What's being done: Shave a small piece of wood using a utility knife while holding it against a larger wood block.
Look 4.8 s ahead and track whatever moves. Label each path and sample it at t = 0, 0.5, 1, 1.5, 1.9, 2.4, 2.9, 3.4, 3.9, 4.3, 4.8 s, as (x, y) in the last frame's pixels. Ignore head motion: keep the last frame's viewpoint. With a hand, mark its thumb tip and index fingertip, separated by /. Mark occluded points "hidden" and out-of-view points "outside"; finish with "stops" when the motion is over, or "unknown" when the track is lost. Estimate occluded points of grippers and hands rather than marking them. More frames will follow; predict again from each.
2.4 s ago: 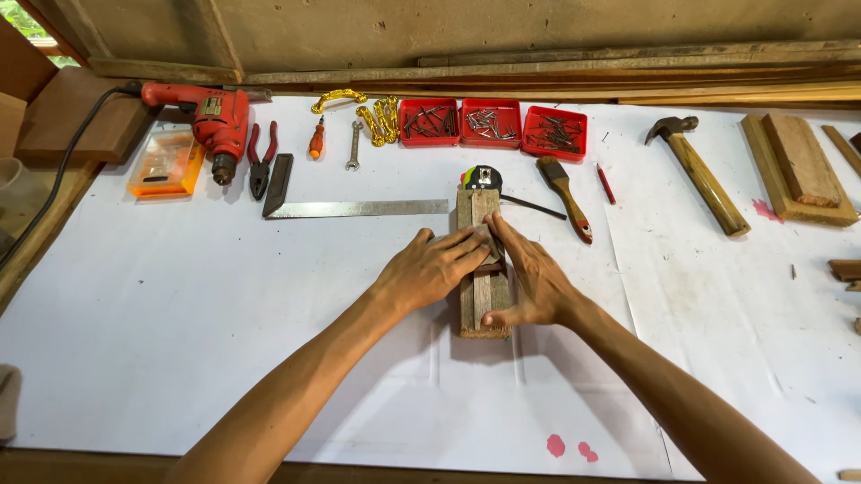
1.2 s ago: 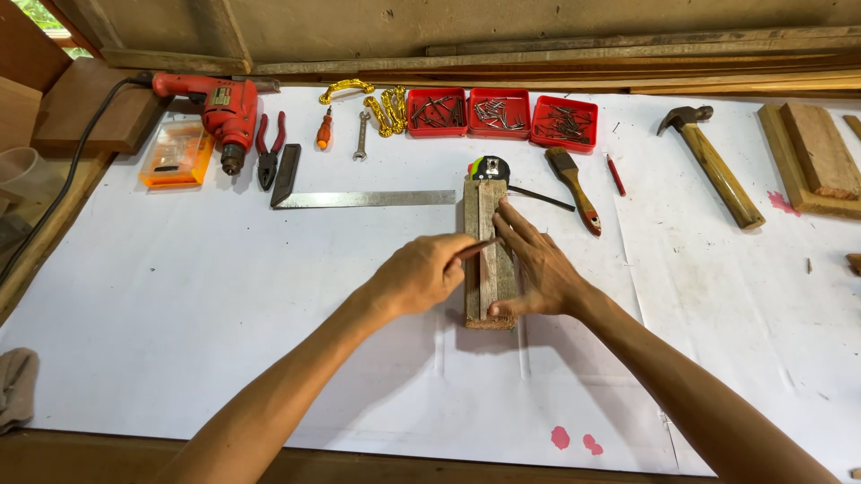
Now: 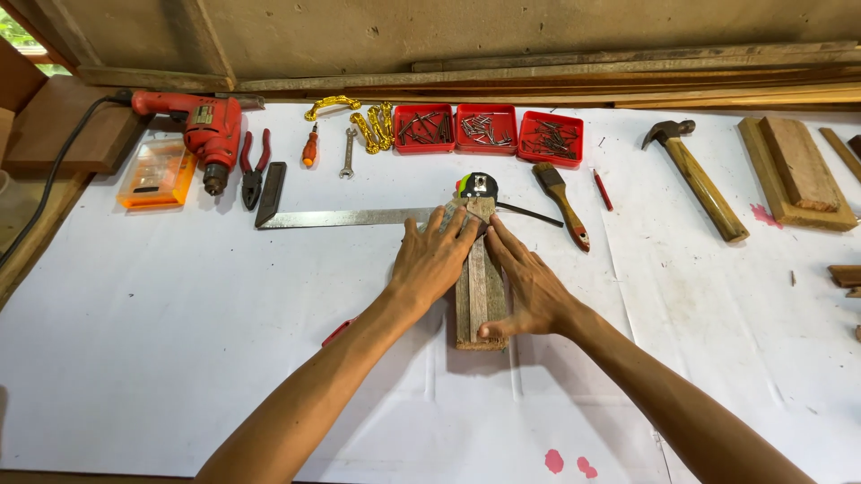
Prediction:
folded sandpaper: (468, 221) (458, 262) (464, 221) (459, 300) (466, 280) (464, 218) (462, 292) (468, 269) (468, 215) (461, 299) (460, 245)
left hand: (454, 247)/(471, 220) (451, 292)/(467, 264) (450, 248)/(467, 217) (441, 326)/(465, 296) (459, 310)/(467, 280) (456, 240)/(469, 208) (454, 318)/(471, 287) (468, 303)/(468, 265) (459, 238)/(464, 210) (443, 320)/(463, 291) (459, 275)/(464, 245)

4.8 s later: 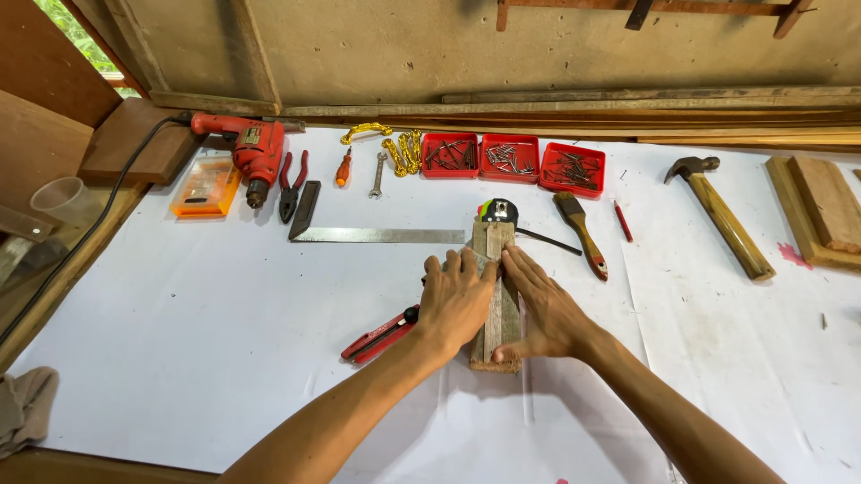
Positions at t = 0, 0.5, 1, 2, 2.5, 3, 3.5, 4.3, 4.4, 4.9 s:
folded sandpaper: (480, 265) (488, 238) (479, 326) (490, 241) (483, 327) (485, 245) (487, 257) (485, 252) (490, 239) (490, 285)
left hand: (477, 294)/(483, 265) (479, 261)/(490, 231) (464, 353)/(481, 323) (488, 262)/(493, 234) (489, 352)/(485, 323) (484, 268)/(485, 252) (483, 281)/(485, 259) (484, 284)/(483, 268) (489, 268)/(484, 253) (481, 311)/(491, 283)

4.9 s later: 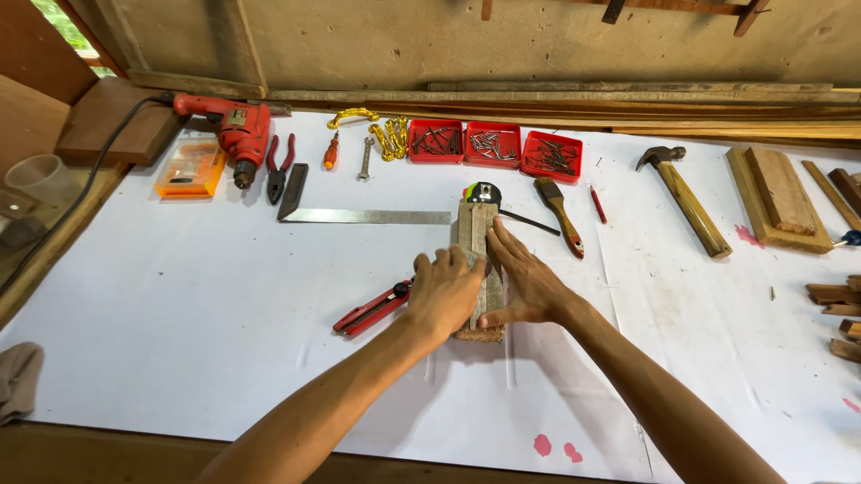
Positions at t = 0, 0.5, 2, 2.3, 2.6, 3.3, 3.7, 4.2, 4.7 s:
folded sandpaper: (472, 259) (464, 252) (368, 270) (314, 292) (301, 295) (290, 316) stops
thin wood strip: (479, 251) (479, 251) (479, 251) (479, 251) (479, 251) (479, 251) (479, 251) (473, 262) (505, 239)
left hand: (464, 284)/(474, 258) (465, 284)/(469, 256) (344, 290)/(354, 271) (293, 313)/(300, 295) (282, 320)/(289, 300) (404, 295)/(401, 269) (474, 282)/(460, 265) (492, 280)/(459, 270) (500, 247)/(494, 245)
right hand: (481, 328)/(494, 227) (478, 324)/(491, 228) (401, 330)/(381, 256) (350, 355)/(327, 282) (336, 355)/(316, 291) (464, 284)/(442, 244) (497, 279)/(485, 248) (487, 280)/(480, 249) (518, 280)/(516, 223)

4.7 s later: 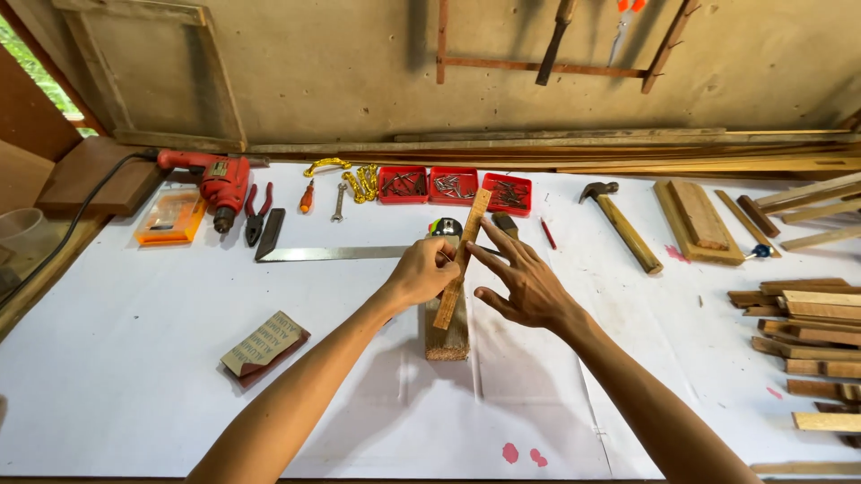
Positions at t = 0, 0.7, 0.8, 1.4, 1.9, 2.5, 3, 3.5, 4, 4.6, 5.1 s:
folded sandpaper: (265, 347) (265, 347) (265, 347) (265, 347) (265, 347) (265, 347) (265, 347) (246, 340) (300, 306) (425, 311) (430, 304)
thin wood strip: (461, 258) (449, 293) (447, 292) stops
left hand: (457, 265)/(453, 265) (444, 296)/(446, 287) (444, 293)/(445, 284) (443, 289)/(440, 275) (442, 288)/(433, 270) (407, 279)/(396, 257) (260, 304)/(249, 289) (219, 329)/(212, 317) (300, 343)/(277, 303) (417, 341)/(431, 301) (424, 331)/(446, 301)
right hand: (473, 292)/(467, 241) (453, 353)/(446, 279) (453, 347)/(446, 278) (451, 340)/(444, 276) (448, 341)/(439, 274) (432, 325)/(424, 265) (286, 348)/(261, 302) (264, 359)/(229, 325) (315, 332)/(277, 286) (453, 346)/(439, 279) (441, 338)/(444, 269)

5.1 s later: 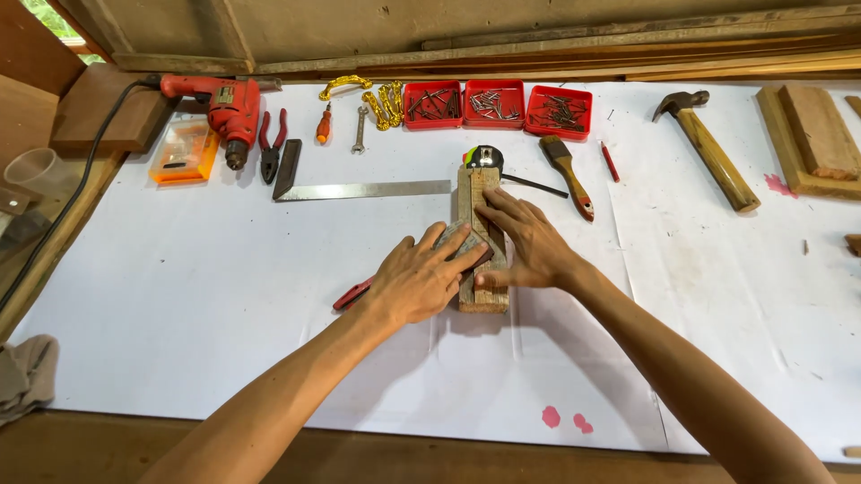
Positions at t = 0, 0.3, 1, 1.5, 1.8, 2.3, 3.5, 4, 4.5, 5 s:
folded sandpaper: (465, 247) (472, 199) (463, 252) (471, 202) (475, 192) (474, 238) (477, 203) (476, 245) (480, 195) (481, 217)
left hand: (457, 280)/(483, 245) (471, 230)/(489, 200) (469, 281)/(480, 254) (474, 227)/(483, 203) (475, 215)/(485, 193) (471, 265)/(487, 239) (478, 233)/(488, 215) (473, 277)/(489, 254) (484, 222)/(490, 210) (484, 248)/(495, 230)
right hand: (478, 286)/(482, 205) (481, 290)/(503, 190) (474, 281)/(486, 203) (479, 283)/(501, 191) (480, 288)/(503, 196) (483, 284)/(487, 203) (480, 292)/(501, 194) (479, 285)/(483, 199) (486, 288)/(505, 188) (484, 285)/(499, 193)

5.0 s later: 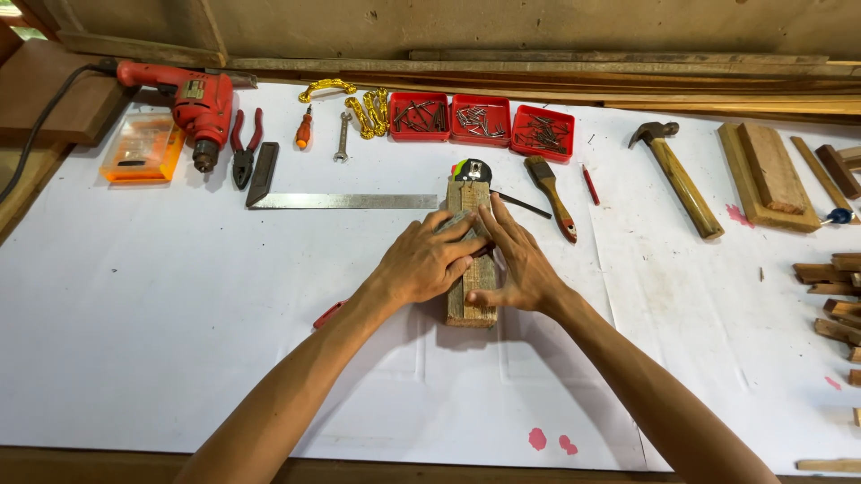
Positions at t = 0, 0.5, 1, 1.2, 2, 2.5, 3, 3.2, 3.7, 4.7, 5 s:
folded sandpaper: (465, 230) (464, 261) (469, 198) (468, 226) (468, 249) (458, 276) (462, 197) (461, 187) (456, 253) (436, 209) (358, 236)
left hand: (470, 261)/(481, 243) (462, 289)/(479, 267) (470, 230)/(478, 217) (468, 254)/(479, 237) (468, 276)/(478, 253) (461, 309)/(476, 282) (468, 223)/(473, 195) (469, 213)/(471, 188) (457, 281)/(467, 252) (435, 231)/(431, 205) (361, 264)/(350, 248)
right hand: (470, 299)/(485, 207) (469, 302)/(473, 221) (473, 298)/(491, 201) (471, 296)/(487, 203) (496, 246)/(475, 220) (493, 241)/(474, 220) (470, 282)/(488, 182) (472, 276)/(491, 178) (476, 275)/(492, 187) (464, 267)/(470, 196) (386, 300)/(365, 234)

